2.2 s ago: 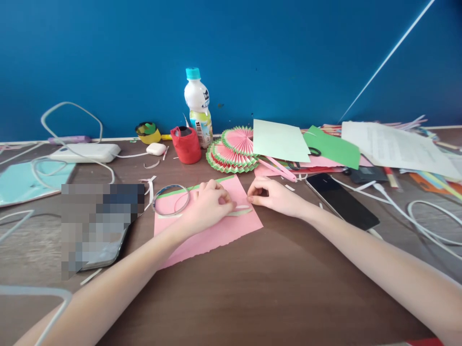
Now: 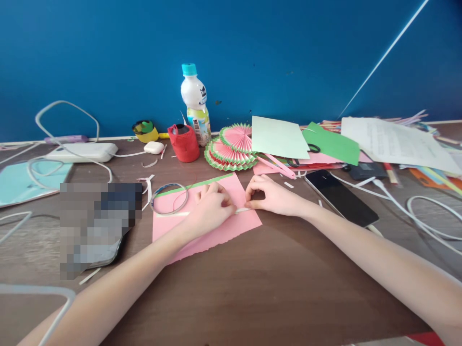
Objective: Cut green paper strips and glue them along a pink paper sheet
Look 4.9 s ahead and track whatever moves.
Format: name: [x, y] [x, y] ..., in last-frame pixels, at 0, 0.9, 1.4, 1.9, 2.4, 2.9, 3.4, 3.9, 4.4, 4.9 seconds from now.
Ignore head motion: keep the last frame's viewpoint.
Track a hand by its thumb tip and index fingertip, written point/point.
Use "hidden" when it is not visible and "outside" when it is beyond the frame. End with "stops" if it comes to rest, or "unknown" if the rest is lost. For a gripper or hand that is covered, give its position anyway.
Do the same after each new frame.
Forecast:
right hand: [246, 206]/[249, 205] [244, 206]/[250, 204] [245, 209]/[252, 207] [246, 212]/[252, 210] [245, 213]/[252, 210] [244, 214]/[247, 212] [244, 214]/[241, 216] stops

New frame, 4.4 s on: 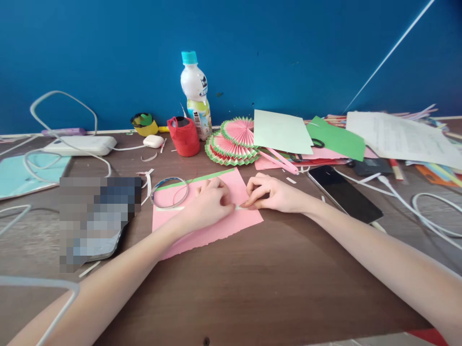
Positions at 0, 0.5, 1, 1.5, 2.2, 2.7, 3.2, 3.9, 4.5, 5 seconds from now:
pale green paper strip: [212, 209] [212, 209] [212, 209] [220, 207] [229, 202] [227, 186] [226, 188] [229, 188] stops
white tape backing strip: [238, 207] [238, 206] [238, 207] [241, 205] [238, 202] [246, 181] [238, 183] [241, 175] [242, 173] [242, 179]
left hand: [231, 205]/[224, 209] [232, 206]/[224, 205] [220, 200]/[226, 200] [224, 207]/[226, 208] [227, 200]/[231, 205] [228, 191]/[226, 197] [239, 191]/[240, 197] [238, 191]/[242, 196] stops
right hand: [246, 209]/[242, 212] [246, 209]/[243, 212] [248, 208]/[243, 208] [246, 196]/[243, 199] [243, 202]/[244, 207] [255, 174]/[249, 170] [244, 185]/[237, 191] [248, 183]/[243, 188] [243, 184]/[245, 187] [245, 184]/[247, 189]

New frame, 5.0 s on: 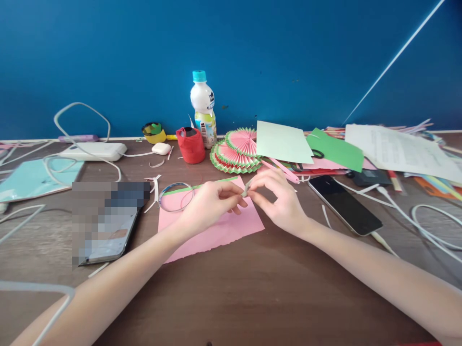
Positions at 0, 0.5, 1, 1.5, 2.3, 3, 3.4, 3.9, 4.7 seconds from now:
pale green paper strip: [238, 195] [231, 183] [232, 193] [235, 201] [241, 201] stops
white tape backing strip: [247, 187] [274, 164] [291, 190] stops
left hand: [240, 200]/[246, 202] [230, 190]/[230, 194] [234, 190]/[238, 194] [237, 197]/[236, 198] [239, 199]/[241, 206] [235, 201]/[241, 206] [237, 201]/[240, 207] [234, 199]/[238, 204] [232, 199]/[237, 205]
right hand: [250, 191]/[251, 196] [280, 158]/[281, 162] [284, 156]/[274, 153] [243, 204]/[242, 209] [244, 204]/[244, 210] [245, 205]/[244, 211] [245, 205]/[244, 210] stops

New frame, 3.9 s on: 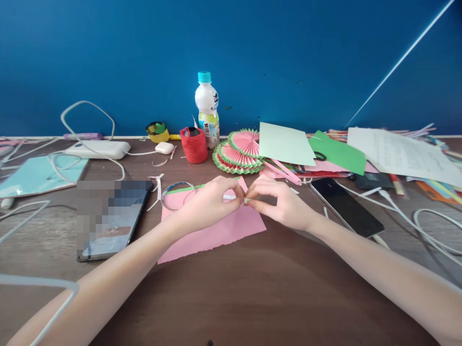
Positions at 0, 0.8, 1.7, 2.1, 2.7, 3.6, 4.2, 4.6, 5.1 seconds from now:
pale green paper strip: [245, 200] [244, 199] [244, 178] [242, 189] [244, 194] [246, 200] [245, 200] [246, 199] [245, 185]
white tape backing strip: hidden hidden hidden hidden hidden [245, 187] [245, 188] [245, 188] [193, 164]
left hand: [237, 199]/[242, 204] [236, 198]/[241, 204] [192, 161]/[198, 159] [226, 187]/[232, 184] [234, 192]/[234, 193] [242, 200]/[245, 205] [236, 201]/[243, 205] [242, 200]/[244, 205] [185, 166]/[188, 169]
right hand: [248, 203]/[247, 208] [247, 203]/[248, 207] [261, 187]/[258, 193] [262, 192]/[259, 198] [252, 193]/[247, 194] [248, 202]/[248, 210] [247, 203]/[247, 209] [248, 202]/[248, 208] [253, 192]/[251, 199]

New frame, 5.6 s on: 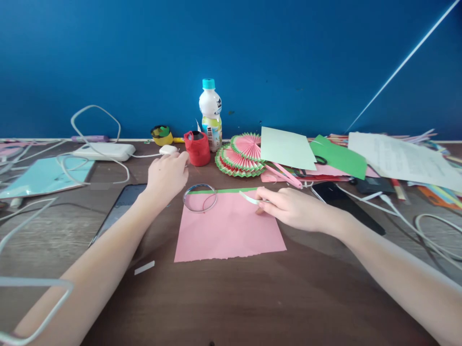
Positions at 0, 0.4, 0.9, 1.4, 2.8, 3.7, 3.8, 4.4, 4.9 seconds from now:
pale green paper strip: [249, 198] [248, 201] [246, 200] [239, 204] [234, 194] stops
thin roll of double-sided tape: [200, 198] [183, 194] [168, 185] stops
left hand: [190, 170]/[191, 169] [201, 188]/[204, 184] [227, 177]/[230, 192] [220, 202]/[219, 210] [197, 195]/[197, 198] [193, 194]/[195, 196] [193, 194]/[195, 196] stops
right hand: [260, 204]/[259, 209] [260, 206]/[258, 213] [260, 203]/[254, 211] [256, 209]/[251, 202] [264, 190]/[268, 193] stops

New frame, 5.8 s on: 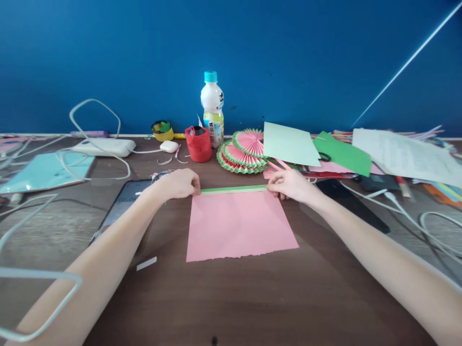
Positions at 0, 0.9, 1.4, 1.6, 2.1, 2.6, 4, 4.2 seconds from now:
left hand: [195, 193]/[195, 195] [198, 193]/[192, 190] [197, 193]/[195, 189] [195, 190]/[203, 189] [250, 207]/[258, 192] [254, 208]/[260, 191] stops

